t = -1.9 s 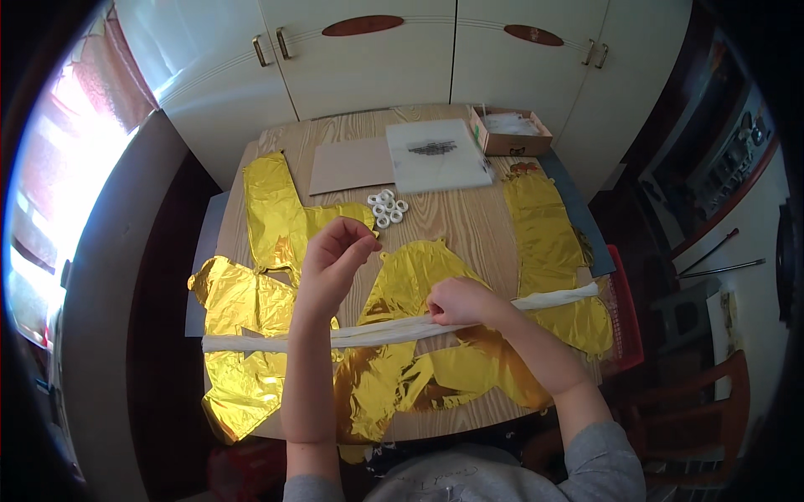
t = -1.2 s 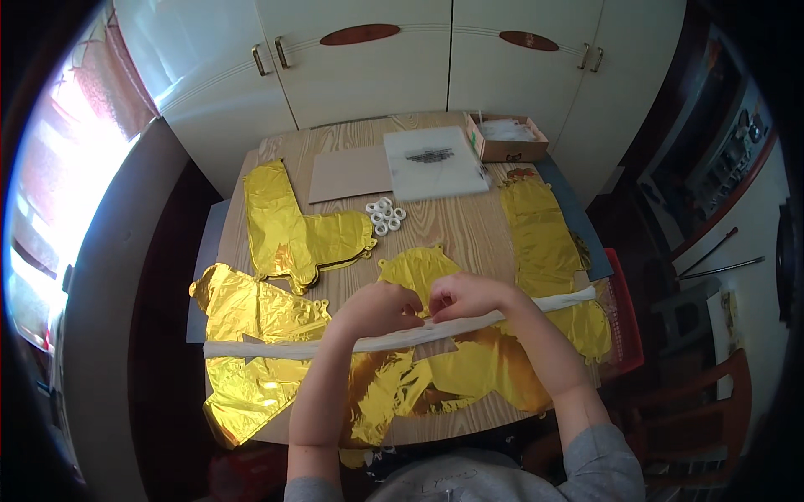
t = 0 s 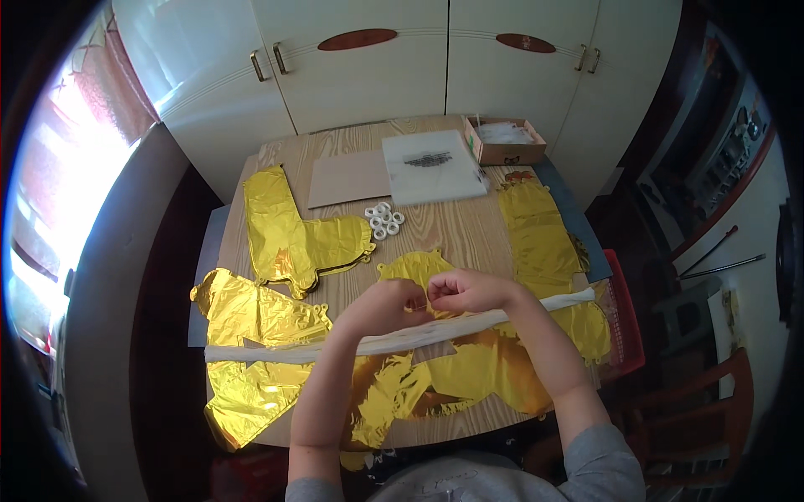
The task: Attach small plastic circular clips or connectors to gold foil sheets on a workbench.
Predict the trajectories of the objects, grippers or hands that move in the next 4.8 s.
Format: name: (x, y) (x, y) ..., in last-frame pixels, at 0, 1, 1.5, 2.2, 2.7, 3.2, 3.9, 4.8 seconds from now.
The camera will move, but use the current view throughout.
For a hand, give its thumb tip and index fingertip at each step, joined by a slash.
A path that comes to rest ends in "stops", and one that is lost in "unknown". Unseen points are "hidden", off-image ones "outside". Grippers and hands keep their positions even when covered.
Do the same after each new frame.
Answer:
white ribbon strand: (425, 310) (393, 259) (395, 270) (394, 272) (417, 291) (390, 277) (398, 269) (412, 289)
left hand: (426, 319)/(419, 312) (315, 238)/(311, 237) (337, 247)/(337, 243) (360, 257)/(377, 257) (407, 289)/(410, 287) (378, 288)/(394, 287) (399, 286)/(413, 280) (402, 295)/(415, 294)
right hand: (435, 309)/(434, 306) (453, 267)/(451, 282) (451, 290)/(440, 297) (424, 296)/(420, 298) (428, 305)/(425, 299) (426, 294)/(424, 293) (422, 290)/(420, 291) (428, 281)/(424, 282)

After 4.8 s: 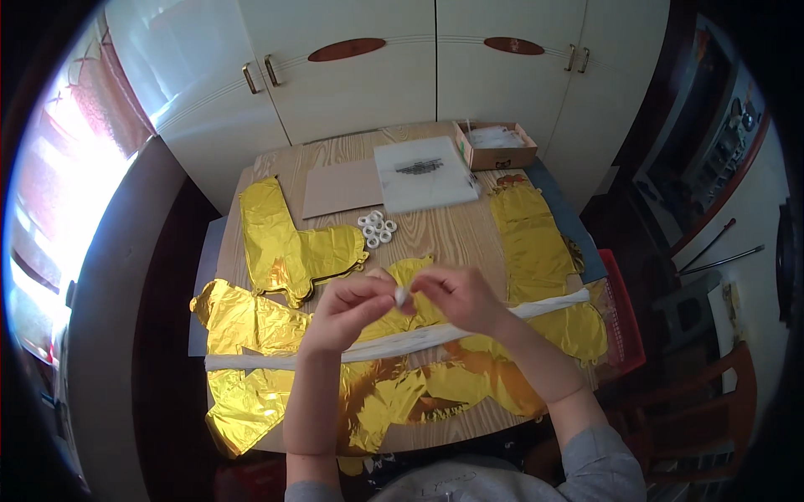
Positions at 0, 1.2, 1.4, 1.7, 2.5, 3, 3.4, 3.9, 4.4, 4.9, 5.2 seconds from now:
white ribbon strand: (401, 296) (417, 299) (407, 266) (414, 287) (412, 262) (417, 287) (412, 286) (404, 286) (370, 223) stops
left hand: (390, 302)/(403, 300) (401, 310)/(417, 301) (397, 282)/(409, 268) (408, 299)/(415, 293) (404, 288)/(416, 262) (421, 301)/(419, 294) (415, 296)/(415, 291) (406, 295)/(394, 278) (300, 245)/(294, 241) (291, 247)/(286, 244) (289, 246)/(286, 245)
right hand: (417, 288)/(413, 288) (420, 284)/(423, 281) (414, 295)/(418, 292) (425, 283)/(431, 277) (426, 279)/(431, 278) (423, 286)/(436, 278) (423, 286)/(414, 276) (413, 285)/(409, 280) (379, 225)/(376, 224) (382, 233)/(376, 233) (385, 231)/(376, 230)

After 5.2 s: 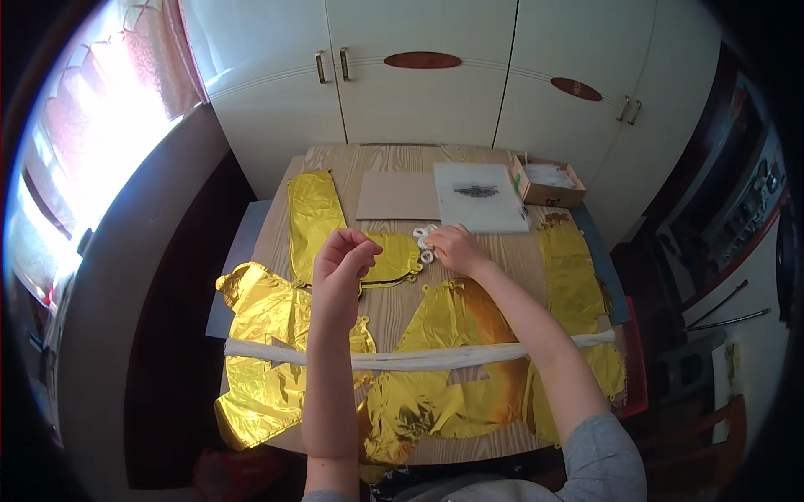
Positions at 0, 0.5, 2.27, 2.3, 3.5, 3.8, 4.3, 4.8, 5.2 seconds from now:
white ribbon strand: hidden hidden hidden hidden (449, 346) (448, 345) (460, 322) (488, 317) (481, 318)
left hand: (368, 244)/(365, 242) (370, 245)/(365, 244) (426, 275)/(427, 270) (431, 279)/(431, 275) (439, 351)/(441, 346) (437, 352)/(438, 347) (458, 340)/(455, 333) (465, 290)/(471, 296) (476, 312)/(479, 310)
right hand: (440, 246)/(430, 244) (432, 252)/(435, 231) (463, 341)/(462, 337) (464, 343)/(463, 340) (455, 345)/(450, 339) (455, 343)/(453, 339) (476, 320)/(475, 312) (480, 342)/(461, 318) (476, 338)/(456, 314)

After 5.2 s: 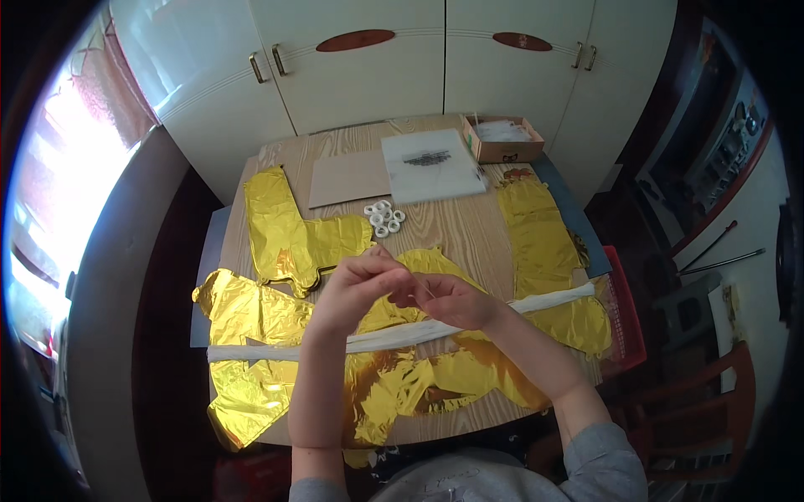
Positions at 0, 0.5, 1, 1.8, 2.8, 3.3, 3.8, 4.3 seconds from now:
white ribbon strand: (423, 289) (402, 280) (439, 252) (421, 291) (417, 285) (416, 276) (416, 264) (427, 290)
left hand: (412, 284)/(416, 281) (373, 265)/(384, 264) (389, 279)/(391, 280) (401, 295)/(409, 299) (400, 277)/(408, 278) (414, 284)/(426, 282) (408, 272)/(419, 269) (421, 294)/(433, 289)
right hand: (424, 310)/(402, 288) (416, 294)/(415, 304) (473, 243)/(463, 255) (434, 285)/(432, 289) (431, 300)/(426, 298) (438, 273)/(435, 273) (436, 289)/(433, 286) (435, 275)/(433, 276)

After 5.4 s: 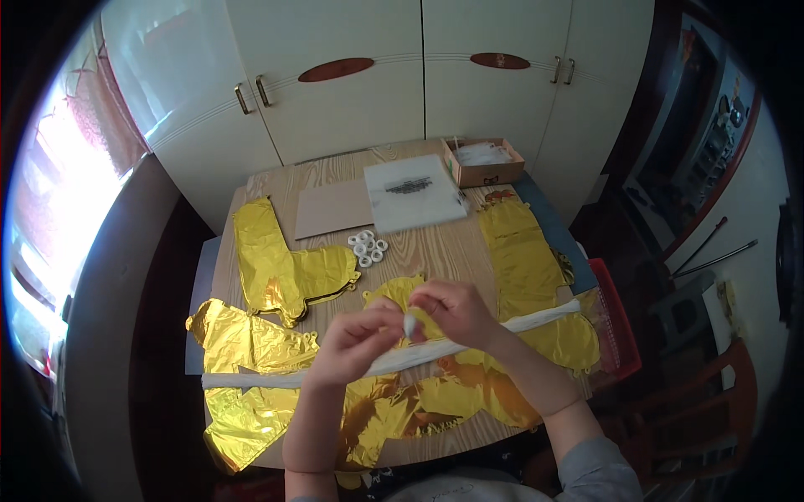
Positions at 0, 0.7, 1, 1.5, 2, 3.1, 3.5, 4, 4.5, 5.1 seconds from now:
white ribbon strand: (410, 324) (398, 291) (399, 308) (412, 306) (395, 298) (377, 245) (375, 240) (376, 244) hidden hidden
left hand: (402, 331)/(413, 324) (393, 309)/(401, 297) (391, 318)/(409, 310) (407, 323)/(411, 311) (391, 306)/(401, 304) (333, 272)/(330, 265) (322, 272)/(322, 269) (326, 273)/(328, 269) (373, 299)/(373, 293) (402, 352)/(401, 345)
right hand: (417, 301)/(416, 299) (413, 320)/(410, 317) (414, 307)/(416, 301) (419, 309)/(427, 302) (420, 297)/(419, 288) (385, 246)/(384, 244) (377, 237)/(379, 236) (380, 238)/(380, 235) (423, 330)/(422, 328) (419, 339)/(421, 335)

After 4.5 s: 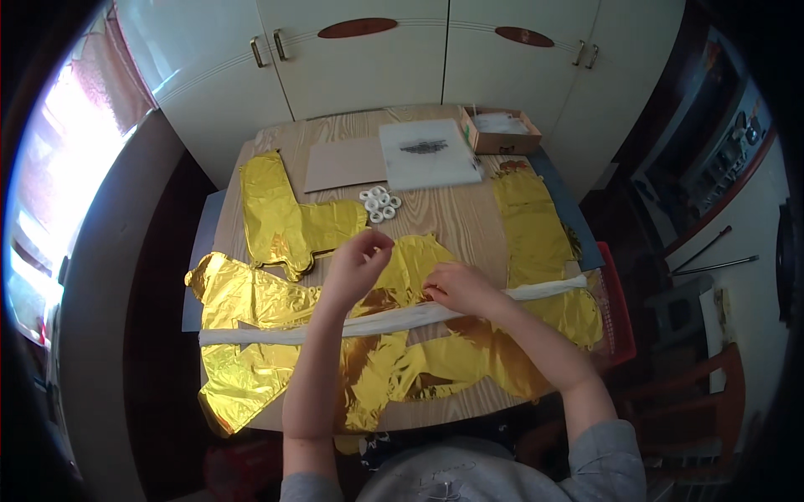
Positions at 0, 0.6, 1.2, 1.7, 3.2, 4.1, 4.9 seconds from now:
white ribbon strand: hidden (419, 306) (415, 306) (418, 304) (404, 250) (375, 223) (400, 250)
left hand: (387, 253)/(387, 248) (411, 311)/(410, 304) (413, 313)/(408, 307) (408, 311)/(407, 308) (373, 269)/(383, 270) (383, 242)/(391, 236) (385, 254)/(397, 250)
right hand: (433, 290)/(432, 288) (428, 300)/(430, 296) (424, 306)/(426, 299) (424, 295)/(427, 290) (427, 237)/(426, 243) (409, 273)/(409, 275) (416, 267)/(414, 269)

